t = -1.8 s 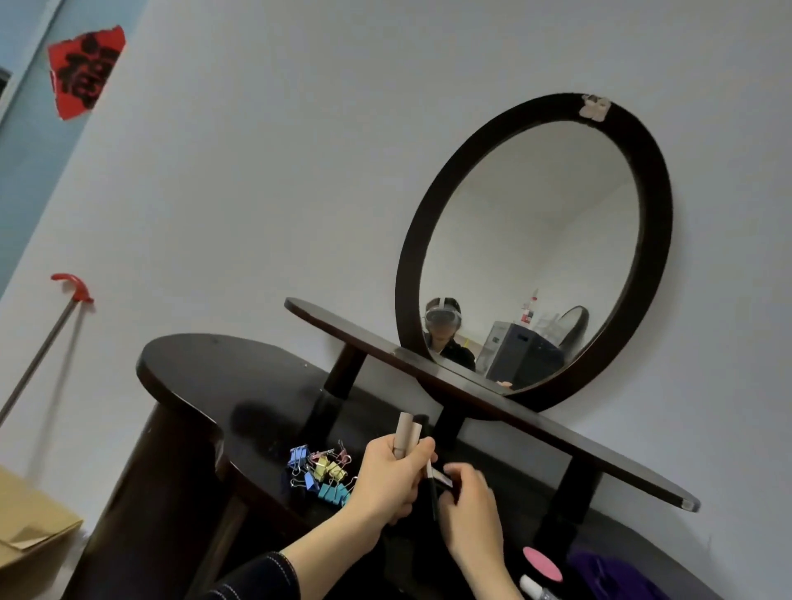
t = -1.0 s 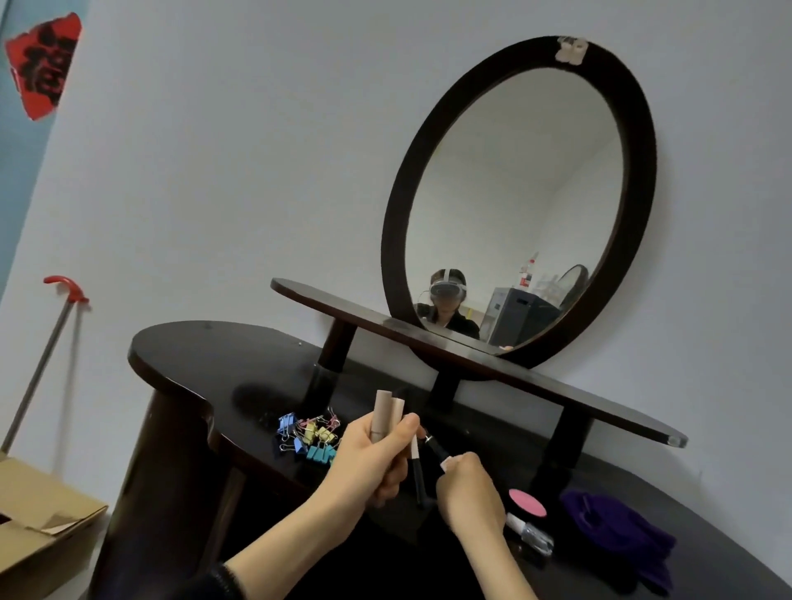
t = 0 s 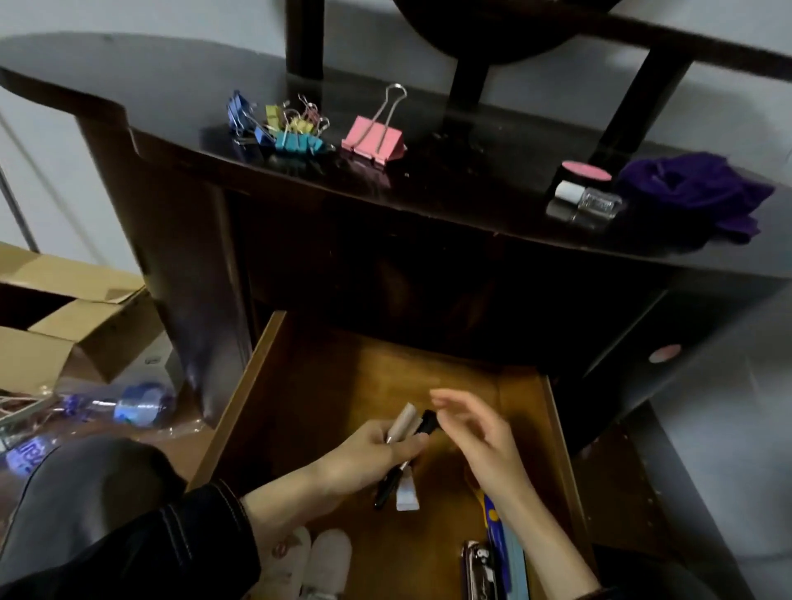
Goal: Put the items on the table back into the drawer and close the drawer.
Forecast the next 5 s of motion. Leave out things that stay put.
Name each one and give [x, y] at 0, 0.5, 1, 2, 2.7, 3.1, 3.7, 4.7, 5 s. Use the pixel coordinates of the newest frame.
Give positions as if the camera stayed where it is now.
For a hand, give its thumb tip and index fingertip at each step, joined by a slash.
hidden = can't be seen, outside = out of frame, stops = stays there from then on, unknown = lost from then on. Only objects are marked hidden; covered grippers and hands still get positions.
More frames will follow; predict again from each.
slim cream cosmetic stick: [401, 426] [411, 448] [476, 434] [456, 548] outside stops
taupe cosmetic stick: [392, 442] [400, 441] [391, 449] [400, 451] [403, 452] [404, 453] [414, 480] [440, 538] [441, 557]
black makeup brush: [405, 460] [387, 488] [387, 476] [400, 476] [401, 481] [401, 482] [383, 514] [394, 481] [394, 481]
small silver tube with black cap: [407, 487] [394, 505] [383, 500] [392, 498] [394, 503] [395, 507] [388, 531] [381, 513] [381, 513]
left hand: [429, 434]/[420, 458] [426, 456]/[416, 470] [417, 454]/[403, 479] [422, 452]/[411, 476] [425, 456]/[413, 479] [425, 458]/[415, 480] [432, 492]/[414, 502] [415, 468]/[393, 485] [414, 467]/[391, 482]
right hand: [437, 413]/[428, 397] [414, 439]/[407, 425] [500, 409]/[493, 398] [438, 498]/[450, 497] [443, 556]/[450, 544] [448, 470]/[451, 480] [425, 475]/[416, 466] [428, 477]/[433, 481] [428, 497]/[442, 505]

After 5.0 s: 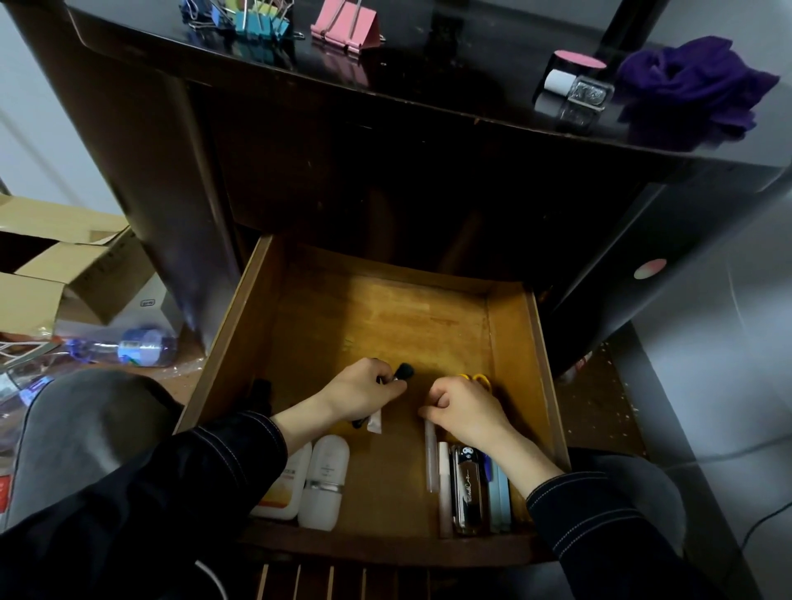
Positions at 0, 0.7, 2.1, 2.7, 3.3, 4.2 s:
taupe cosmetic stick: [431, 454] [432, 492] stops
black makeup brush: [386, 392] [386, 391] [422, 435] [421, 471] [421, 484] [420, 486]
small silver tube with black cap: [375, 419] [375, 419] [376, 410] [376, 410] [378, 409] [411, 412]
left hand: [405, 379]/[383, 393] [406, 379]/[384, 394] [407, 374]/[390, 389] [411, 373]/[392, 390] [398, 378]/[394, 389] [409, 407]/[415, 342]
right hand: [419, 407]/[432, 412] [417, 448]/[428, 440] [426, 392]/[417, 388] [415, 430]/[422, 424] [412, 445]/[417, 434] [417, 377]/[414, 365]

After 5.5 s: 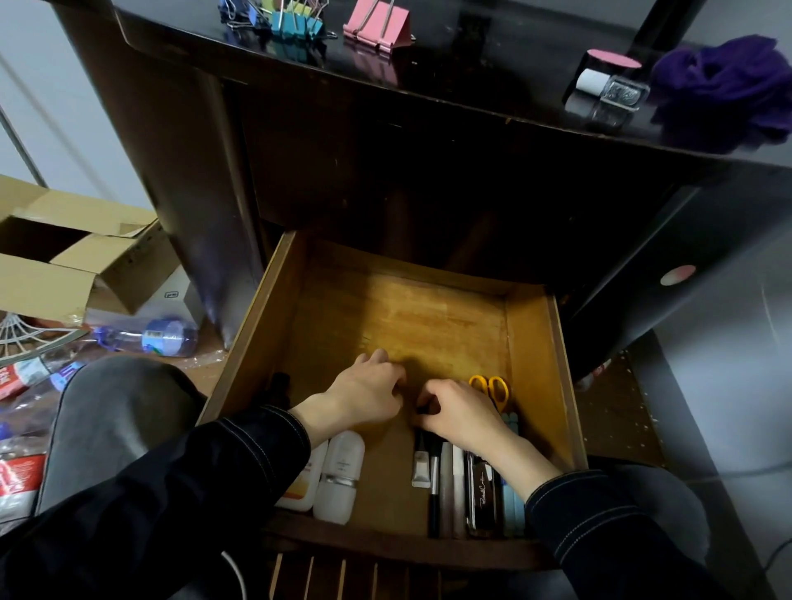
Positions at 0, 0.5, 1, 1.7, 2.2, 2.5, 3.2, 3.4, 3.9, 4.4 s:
small silver tube with black cap: [422, 455] [420, 481] [419, 499] [411, 506] stops
large pink binder clip: [377, 24] [377, 24] [377, 24] [377, 24] [377, 24] [377, 24] [449, 27] [447, 27] [444, 32] [455, 34]
bunch of small colored binder clips: [277, 17] [277, 17] [277, 17] [277, 17] [277, 17] [277, 17] [313, 13] [332, 19] [368, 17] outside
left hand: [397, 393]/[402, 377] [397, 392]/[402, 379] [396, 392]/[402, 378] [390, 378]/[396, 374] [338, 180]/[360, 180] outside [360, 19]/outside [371, 22]/[341, 9] [377, 16]/[368, 16] outside
right hand: [413, 413]/[417, 404] [411, 436]/[417, 426] [410, 456]/[418, 442] [430, 401]/[439, 411] [447, 66]/[433, 55] [396, 23]/outside [465, 10]/outside [465, 6]/outside [474, 0]/[473, 5] [382, 12]/[386, 2]

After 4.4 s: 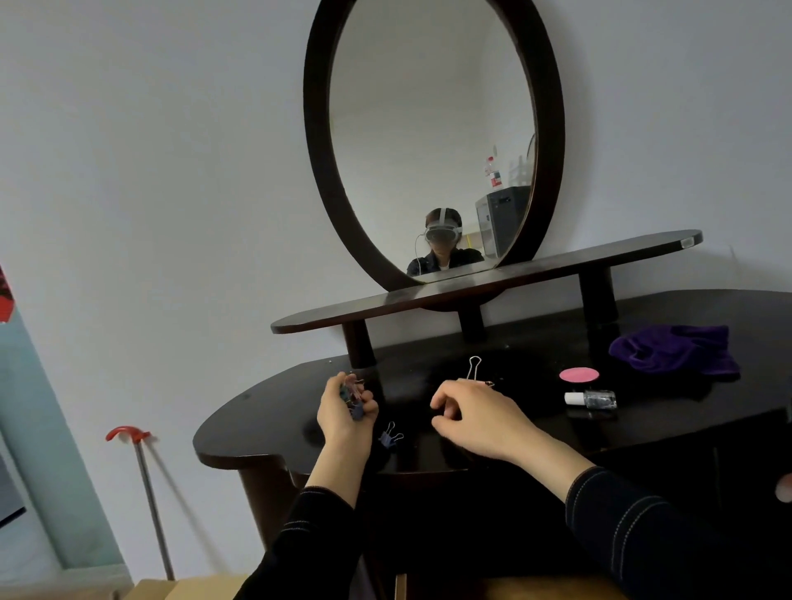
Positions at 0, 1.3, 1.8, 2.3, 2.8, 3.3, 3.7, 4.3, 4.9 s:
bunch of small colored binder clips: [353, 397] [392, 487] outside outside outside outside outside outside outside
small blue binder clip: [389, 438] [487, 447] outside outside outside outside outside stops
left hand: [349, 376]/[357, 379] [406, 463]/[410, 480] outside outside outside outside outside outside outside
right hand: [432, 417]/[431, 407] [488, 425]/[495, 446] outside outside outside outside outside outside outside

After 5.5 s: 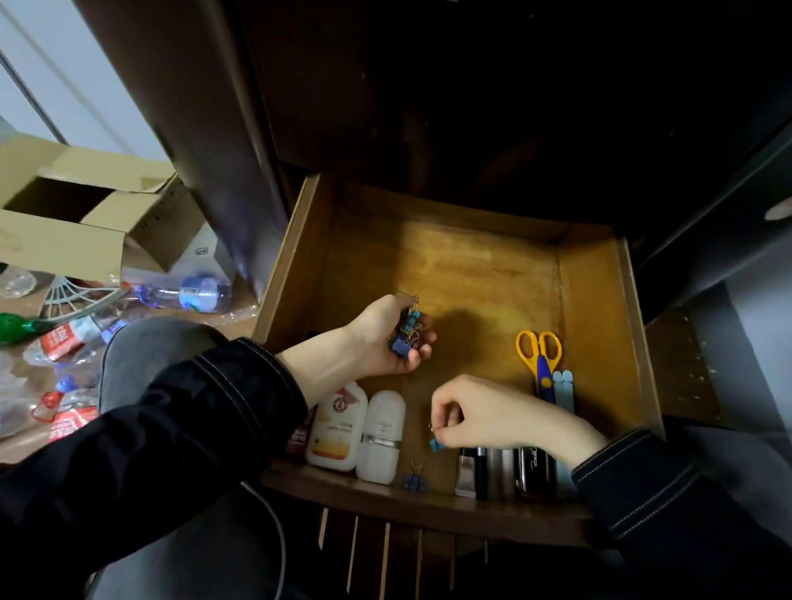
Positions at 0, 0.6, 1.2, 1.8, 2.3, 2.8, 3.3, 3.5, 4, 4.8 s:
bunch of small colored binder clips: [407, 332] [408, 333] [409, 333] [409, 335] [420, 370] [418, 371] [410, 347] [403, 340] [409, 344] [408, 344]
small teal binder clip: [438, 443] [444, 477] [437, 486] stops
small teal binder clip: hidden hidden hidden hidden [426, 364] [430, 365] [442, 361] [438, 383] [420, 461] [416, 469]
left hand: [414, 306]/[426, 325] [414, 309]/[426, 327] [414, 308]/[428, 327] [414, 309]/[428, 329] [436, 346]/[447, 368] [437, 342]/[447, 361] [419, 324]/[428, 337] [408, 314]/[417, 326] [418, 320]/[428, 334] [417, 320]/[426, 334]
right hand: [437, 437]/[439, 436] [438, 459]/[440, 459] [440, 460]/[441, 465] [437, 461]/[442, 468] [434, 358]/[443, 354] [428, 367]/[438, 352] [445, 351]/[434, 339] [435, 369]/[432, 368] [415, 445]/[419, 444] [420, 391]/[436, 409]

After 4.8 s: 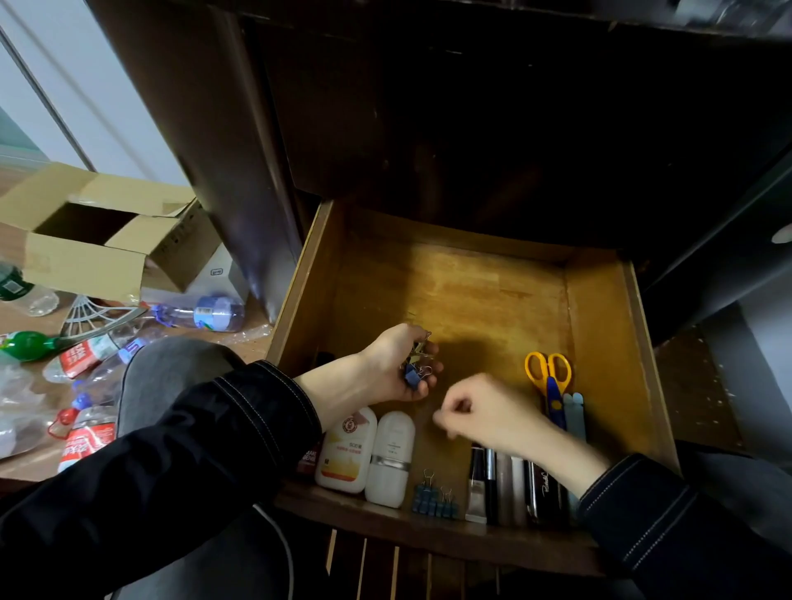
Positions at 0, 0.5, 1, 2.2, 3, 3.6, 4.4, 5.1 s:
bunch of small colored binder clips: [417, 365] [430, 384] [415, 382] [418, 380] [428, 392] [428, 388] [435, 368] [436, 358]
small yellow binder clip: hidden [448, 366] [444, 414] [445, 496] stops
small yellow binder clip: hidden hidden hidden hidden [431, 380] [428, 370] [450, 355] [458, 336]
left hand: [425, 342]/[435, 355] [450, 357]/[465, 382] [439, 346]/[453, 377] [437, 355]/[454, 376] [453, 343]/[462, 377] [448, 350]/[454, 374] [447, 353]/[454, 364] [453, 331]/[459, 357]
right hand: [428, 413]/[445, 431] [458, 354]/[459, 342] [456, 417]/[458, 416] [444, 476]/[447, 483] [436, 387]/[442, 392] [444, 372]/[440, 382] [460, 362]/[455, 366] [468, 345]/[460, 358]

